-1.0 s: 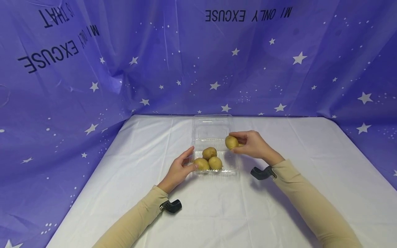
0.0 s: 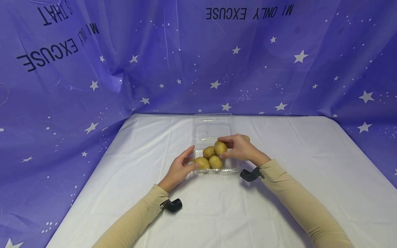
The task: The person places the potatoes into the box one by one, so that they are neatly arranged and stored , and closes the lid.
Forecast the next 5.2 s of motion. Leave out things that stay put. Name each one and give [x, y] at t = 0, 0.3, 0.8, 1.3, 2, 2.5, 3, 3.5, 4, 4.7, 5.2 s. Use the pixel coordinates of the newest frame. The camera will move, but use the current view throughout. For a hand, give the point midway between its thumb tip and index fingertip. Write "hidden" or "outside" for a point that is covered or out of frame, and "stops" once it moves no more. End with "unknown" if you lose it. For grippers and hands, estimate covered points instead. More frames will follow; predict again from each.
small yellow potato: [220, 148] [220, 149] [222, 152] [224, 155] stops
right hand: [218, 149] [218, 150] [219, 149] [219, 149] [225, 143] [237, 135] [243, 130] [242, 131] [239, 134] [241, 139] [241, 140]

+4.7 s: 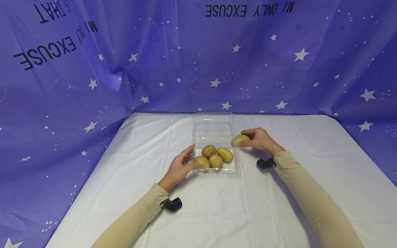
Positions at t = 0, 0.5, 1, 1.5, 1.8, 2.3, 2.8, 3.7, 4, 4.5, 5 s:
long yellow potato: [241, 141] [240, 140] [241, 141] [243, 139] [245, 137] [250, 135] [246, 131] [219, 146] [212, 149] [209, 152] [210, 152]
right hand: [241, 138] [241, 139] [241, 140] [243, 139] [246, 137] [251, 135] [246, 132] [218, 146] [212, 149] [208, 152] [209, 153]

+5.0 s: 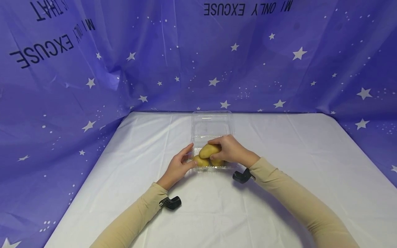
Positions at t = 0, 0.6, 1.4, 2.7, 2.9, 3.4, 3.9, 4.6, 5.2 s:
left hand: [193, 154] [193, 154] [193, 154] [186, 134] [186, 133] [190, 131] [191, 130] [189, 125] [189, 117]
right hand: [208, 151] [208, 151] [223, 142] [236, 132] [235, 131] [234, 130] [234, 129] [236, 125] [237, 120]

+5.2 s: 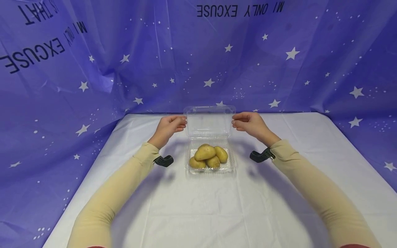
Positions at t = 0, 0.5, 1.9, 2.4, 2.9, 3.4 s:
clear plastic clamshell box: [210, 141] [210, 145] [210, 154] stops
left hand: [184, 118] [183, 125] [183, 161] [184, 167] stops
right hand: [232, 120] [235, 125] [236, 158] [236, 161] [235, 157] [235, 157]

